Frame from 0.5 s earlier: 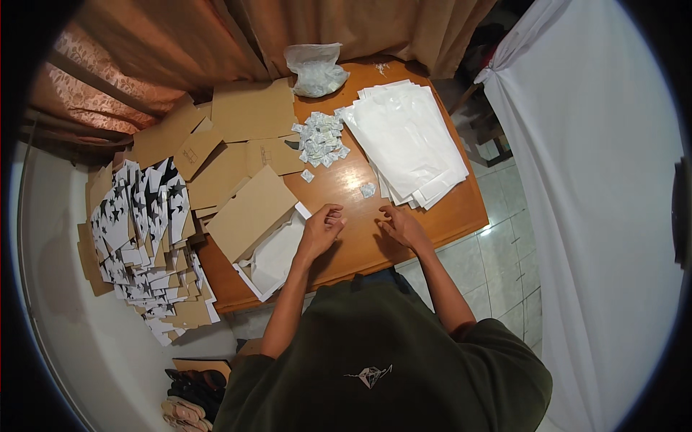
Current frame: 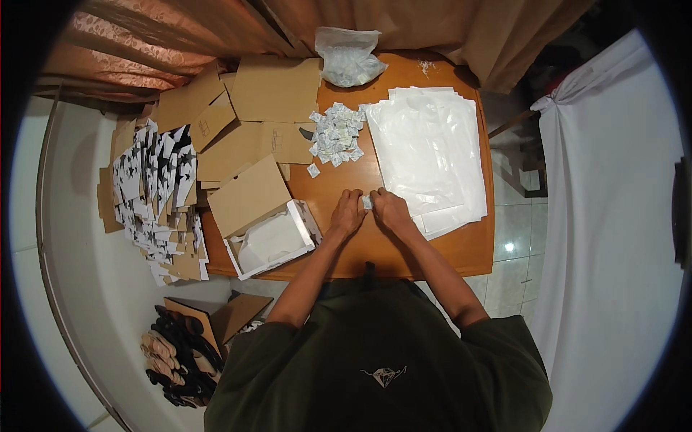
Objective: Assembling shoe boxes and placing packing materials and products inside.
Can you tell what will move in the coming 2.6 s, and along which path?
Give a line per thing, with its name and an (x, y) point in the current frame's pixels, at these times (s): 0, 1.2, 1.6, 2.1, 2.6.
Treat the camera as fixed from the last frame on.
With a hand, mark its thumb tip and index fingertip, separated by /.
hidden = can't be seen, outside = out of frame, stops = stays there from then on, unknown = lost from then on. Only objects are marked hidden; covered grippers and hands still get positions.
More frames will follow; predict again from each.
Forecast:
small white silica gel packet: (367, 202) (319, 222) (276, 237) stops
left hand: (366, 209)/(361, 195) (313, 224)/(312, 220) (277, 240)/(270, 232) (248, 206)/(241, 193) (250, 188)/(241, 167)
right hand: (376, 203)/(376, 198) (322, 222)/(320, 215) (284, 233)/(283, 221) (264, 207)/(265, 194) (260, 180)/(251, 159)

